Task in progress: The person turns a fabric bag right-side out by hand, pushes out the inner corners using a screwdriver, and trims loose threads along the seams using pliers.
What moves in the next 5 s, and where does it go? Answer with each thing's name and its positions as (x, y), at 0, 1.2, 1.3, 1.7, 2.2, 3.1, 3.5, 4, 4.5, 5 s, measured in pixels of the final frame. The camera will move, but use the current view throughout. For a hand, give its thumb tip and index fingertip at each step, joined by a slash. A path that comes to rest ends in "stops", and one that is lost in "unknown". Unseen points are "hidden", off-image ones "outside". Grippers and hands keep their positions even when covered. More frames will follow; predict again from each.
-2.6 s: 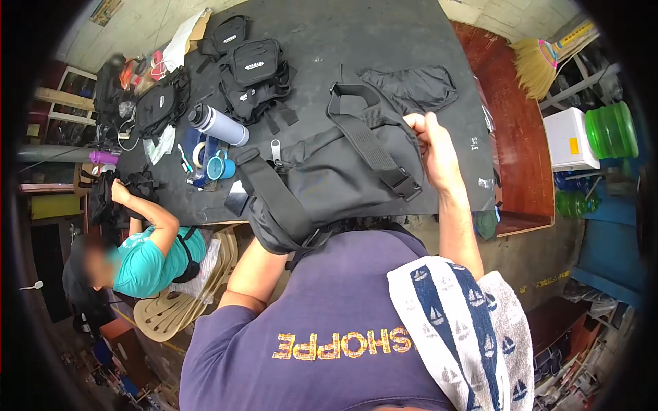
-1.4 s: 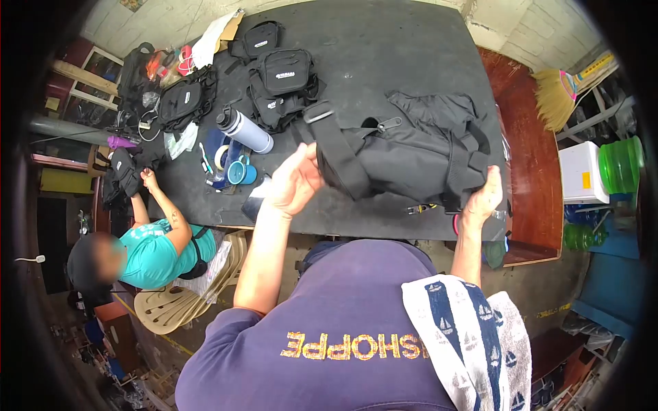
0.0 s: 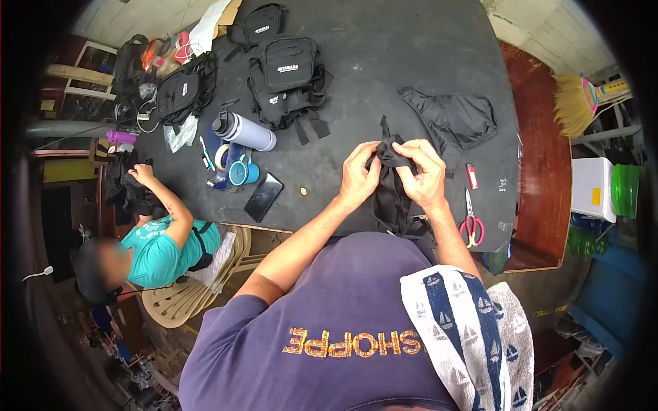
black zippered bag with straps: (392, 187) (363, 148) (357, 149) (376, 160) (375, 197) (362, 129) (374, 135) (375, 138) (373, 139) (373, 144)
yellow and black screwdriver: hidden (412, 167) (412, 167) (412, 167) (412, 167) (445, 181) (407, 175) (400, 167) (392, 166) (389, 176)
left hand: (384, 159)/(381, 145) (342, 103)/(345, 101) (330, 95)/(332, 90) (341, 152)/(331, 135) (358, 147)/(366, 148) (344, 103)/(353, 84) (354, 115)/(364, 91) (356, 109)/(365, 84) (343, 100)/(362, 81) (337, 95)/(361, 75)
right hand: (402, 160)/(398, 142) (371, 185)/(395, 198) (385, 192)/(408, 199) (433, 142)/(423, 138) (450, 131)/(452, 129) (458, 203)/(452, 191) (421, 202)/(425, 186) (400, 193)/(410, 180) (388, 190)/(396, 178) (385, 195)/(395, 182)

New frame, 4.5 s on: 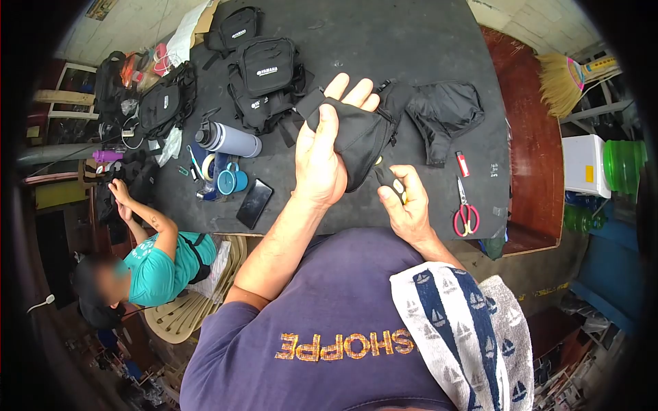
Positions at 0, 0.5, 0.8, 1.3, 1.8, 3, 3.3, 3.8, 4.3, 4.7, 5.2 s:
black zippered bag with straps: (358, 139) (359, 143) (356, 141) (348, 139) (356, 147) (366, 172) (351, 160) (356, 168) (360, 165) (359, 178) (359, 189)
yellow and black screwdriver: (380, 164) (378, 174) (379, 169) (368, 171) (371, 178) (392, 183) (379, 181) (379, 190) (380, 186) (371, 214) (375, 210)
left hand: (324, 101)/(342, 79) (316, 97)/(340, 73) (320, 101)/(332, 68) (293, 102)/(304, 72) (317, 114)/(318, 80) (351, 131)/(369, 108) (311, 111)/(340, 90) (327, 121)/(355, 101) (340, 121)/(348, 94) (337, 139)/(335, 109) (337, 140)/(352, 117)
right hand: (378, 188)/(386, 175) (375, 194)/(385, 179) (375, 189)/(387, 175) (373, 196)/(377, 187) (370, 193)/(375, 183) (388, 201)/(394, 176) (386, 199)/(396, 178) (384, 211)/(381, 187) (388, 209)/(392, 180) (368, 220)/(376, 194) (381, 230)/(381, 200)

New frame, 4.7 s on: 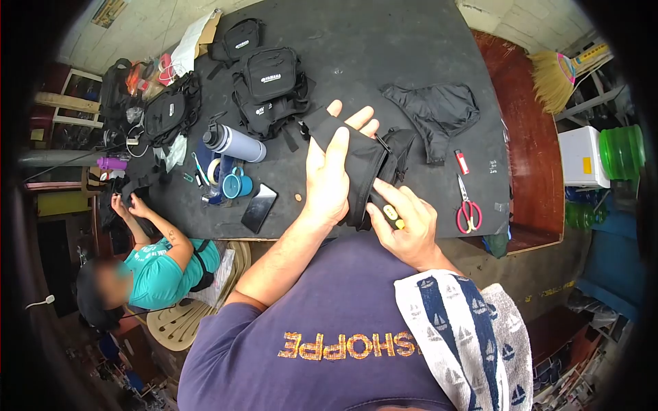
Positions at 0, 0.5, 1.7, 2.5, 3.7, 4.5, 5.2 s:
black zippered bag with straps: (364, 164) (364, 176) (375, 150) (341, 145) (366, 161) (349, 125) (377, 143)
yellow and black screwdriver: (376, 197) (380, 193) (427, 161) (425, 162) (428, 161) (405, 160) (402, 162)
left hand: (342, 126)/(338, 102) (342, 128)/(354, 110) (339, 105)/(352, 112) (373, 173)/(366, 191) (350, 133)/(354, 124) (299, 84)/(311, 68) (329, 95)/(363, 85)
right hand: (373, 207)/(380, 180) (387, 217)/(386, 186) (432, 166)/(438, 158) (353, 107)/(357, 115) (431, 179)/(442, 173) (418, 181)/(419, 171) (400, 188)/(407, 176)

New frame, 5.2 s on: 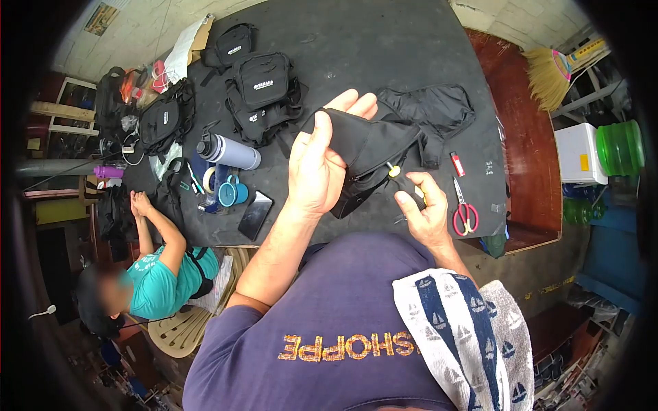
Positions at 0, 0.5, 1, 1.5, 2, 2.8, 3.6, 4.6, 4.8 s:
black zippered bag with straps: (368, 154) (367, 153) (372, 158) (371, 159) (378, 160) (378, 164) (370, 159) (376, 160) (378, 147)
yellow and black screwdriver: (395, 172) (388, 176) (387, 181) (383, 182) (377, 186) (381, 188) (380, 183) (392, 186) (397, 176)
left hand: (318, 108)/(353, 94) (318, 111)/(354, 93) (320, 121)/(358, 102) (324, 123)/(360, 104) (321, 121)/(355, 103) (335, 127)/(366, 117) (325, 126)/(341, 101) (358, 134)/(374, 135) (352, 142)/(351, 169)
right hand: (393, 196)/(400, 184) (387, 200)/(393, 188) (386, 202)/(390, 192) (380, 200)/(386, 189) (384, 197)/(373, 202) (383, 196)/(375, 199) (379, 199)/(380, 190) (388, 196)/(385, 194) (398, 185)/(391, 185)

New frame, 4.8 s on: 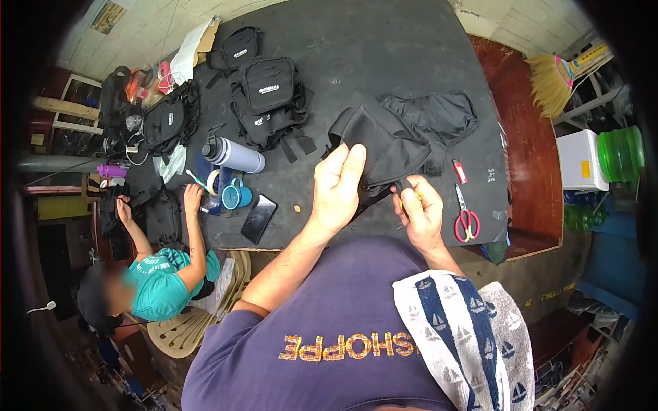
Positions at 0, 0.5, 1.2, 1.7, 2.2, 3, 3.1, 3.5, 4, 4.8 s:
black zippered bag with straps: (382, 154) (383, 153) (378, 157) (376, 157) (378, 167) (370, 166) (369, 165) (372, 176) (373, 166) (371, 169)
yellow and black screwdriver: (401, 183) (408, 179) (404, 181) (402, 180) (398, 189) (380, 188) (378, 187) (396, 196) (391, 187) (395, 190)
left hand: (357, 149)/(355, 175) (352, 139)/(347, 169) (352, 135)/(369, 127) (348, 130)/(365, 127) (361, 139)/(369, 134) (343, 134)/(361, 127) (344, 133)/(361, 126) (357, 142)/(369, 139) (359, 135)/(373, 131) (347, 135)/(360, 129)
right hand: (401, 192)/(394, 192) (404, 190)/(409, 179) (400, 194)/(407, 179) (407, 198)/(413, 182) (396, 202)/(404, 185) (383, 203)/(395, 184) (381, 206)/(392, 187) (389, 207)/(396, 187) (395, 204)/(405, 187) (395, 203)/(401, 184)

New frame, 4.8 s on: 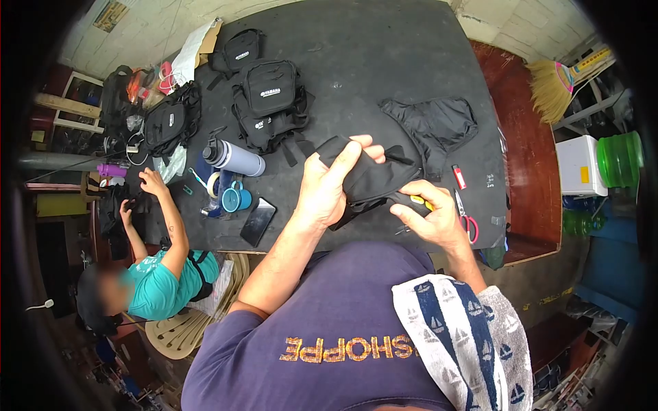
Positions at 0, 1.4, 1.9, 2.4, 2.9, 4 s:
black zippered bag with straps: (372, 177) (358, 183) (351, 176) (330, 190) stops
yellow and black screwdriver: (395, 196) (395, 185) (426, 181) (420, 178) (416, 176) (416, 174)
left hand: (349, 141)/(362, 135) (319, 132)/(334, 128) (329, 161)/(332, 154) (332, 174)/(314, 153) (345, 183)/(333, 159) (407, 391)/(448, 329)
right hand: (395, 210)/(401, 191) (407, 199)/(409, 182) (430, 193)/(437, 183) (420, 192)/(428, 182) stops

